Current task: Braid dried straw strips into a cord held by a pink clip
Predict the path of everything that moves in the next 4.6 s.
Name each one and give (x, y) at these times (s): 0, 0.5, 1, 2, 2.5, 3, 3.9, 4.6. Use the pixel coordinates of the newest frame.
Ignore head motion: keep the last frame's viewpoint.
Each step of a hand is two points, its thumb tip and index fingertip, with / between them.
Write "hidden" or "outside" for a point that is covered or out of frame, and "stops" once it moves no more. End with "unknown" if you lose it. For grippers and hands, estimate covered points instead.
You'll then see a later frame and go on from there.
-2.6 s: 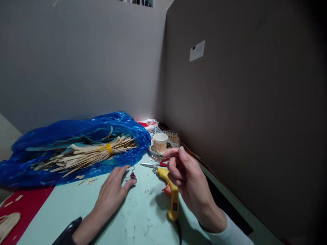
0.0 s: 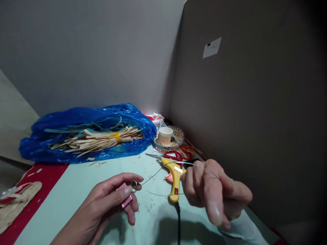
pink binder clip: (126, 195) (110, 186) hidden hidden (136, 219) (135, 217) (125, 191) (112, 169)
thin wire: (171, 163) (154, 175) (146, 165) (150, 172) (155, 173) (156, 170) (140, 171) (134, 171)
left hand: (135, 182)/(141, 176) (128, 177)/(130, 178) (138, 165)/(140, 166) (155, 177)/(151, 189) (159, 186)/(156, 208) (159, 186)/(159, 204) (144, 166)/(141, 181) (123, 159)/(121, 138)
right hand: (222, 178)/(216, 220) (186, 174)/(168, 213) (157, 147)/(149, 163) (143, 130)/(145, 142) (156, 121)/(157, 132) (166, 114)/(165, 125) (144, 168)/(144, 172) (159, 176)/(141, 169)

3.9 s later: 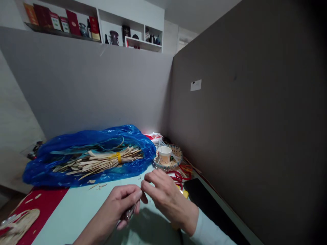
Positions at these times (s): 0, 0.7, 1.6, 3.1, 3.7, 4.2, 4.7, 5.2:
pink binder clip: (128, 214) (119, 188) hidden (136, 187) (139, 183) stops
left hand: (145, 186)/(142, 203) (129, 180)/(127, 161) (133, 177)/(129, 169) (130, 192)/(139, 189) (115, 161)/(124, 156) (114, 157)/(114, 153) (108, 160)/(112, 154) (113, 157)/(117, 151)
right hand: (145, 189)/(145, 194) (159, 197)/(143, 190) (158, 129)/(156, 125) (144, 186)/(138, 187) (143, 159)/(140, 160) (139, 152)/(137, 153) (135, 157)/(134, 158) (139, 153)/(135, 158)

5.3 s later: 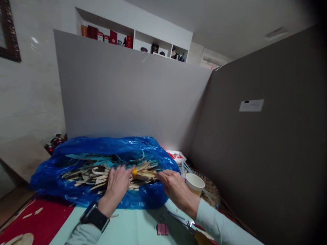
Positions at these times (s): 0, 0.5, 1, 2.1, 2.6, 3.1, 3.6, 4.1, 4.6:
dried corn husk: (146, 175) (165, 191) (166, 223) outside outside outside outside outside outside
blue plastic bag: (106, 166) (106, 166) (104, 165) (108, 173) stops
left hand: (129, 173)/(134, 166) (128, 174)/(126, 171) (121, 162)/(127, 154) outside outside outside outside outside outside
right hand: (165, 178)/(160, 184) (208, 179)/(208, 182) (219, 211)/(217, 210) outside outside outside outside outside outside

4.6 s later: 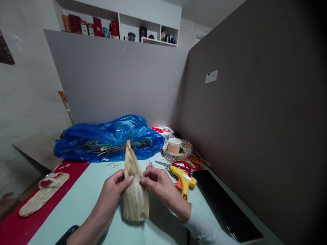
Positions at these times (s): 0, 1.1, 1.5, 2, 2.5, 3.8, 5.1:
dried corn husk: (135, 187) (133, 188) (132, 186) (134, 185) (126, 182) (145, 199) (129, 198)
left hand: (138, 175)/(139, 170) (144, 184)/(139, 178) (143, 185)/(138, 179) (144, 185)/(135, 180) (134, 180)/(129, 174) (147, 182)/(152, 189) (141, 170)/(142, 175)
right hand: (141, 180)/(141, 183) (135, 186)/(143, 179) (135, 188)/(144, 178) (136, 188)/(145, 181) (149, 190)/(150, 177) (147, 178)/(149, 187) (153, 162)/(152, 164)

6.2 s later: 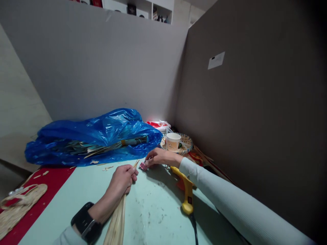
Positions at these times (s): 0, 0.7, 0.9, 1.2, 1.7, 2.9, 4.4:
dried corn husk: (119, 211) (119, 209) (119, 211) (114, 209) (113, 207) outside (143, 227)
left hand: (137, 164)/(138, 172) (143, 165)/(141, 170) (141, 162)/(141, 170) (145, 164)/(144, 167) (140, 163)/(140, 171) (155, 205)/(150, 224) (143, 198)/(138, 202)
right hand: (146, 165)/(145, 165) (146, 163)/(146, 163) (145, 162)/(146, 162) (145, 162)/(145, 162) (144, 163)/(145, 160) (146, 192)/(153, 202) (143, 207)/(140, 202)

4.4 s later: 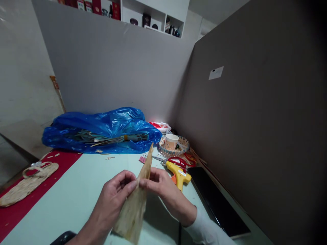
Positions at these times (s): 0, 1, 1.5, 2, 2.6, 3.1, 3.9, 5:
dried corn husk: (137, 201) (141, 189) (132, 186) (135, 191) (139, 188) (139, 185) (139, 187) (136, 180)
left hand: (139, 180)/(135, 184) (138, 181)/(136, 178) (137, 180)/(139, 176) (139, 180)/(137, 179) (139, 187)/(136, 185) (141, 184)/(137, 189) (142, 188)/(146, 181) (135, 173)/(132, 176)
right hand: (139, 184)/(137, 182) (139, 181)/(137, 179) (135, 184)/(131, 183) (139, 182)/(139, 182) (137, 187)/(140, 187) (138, 185)/(143, 189) (138, 189)/(139, 189) (140, 180)/(148, 190)

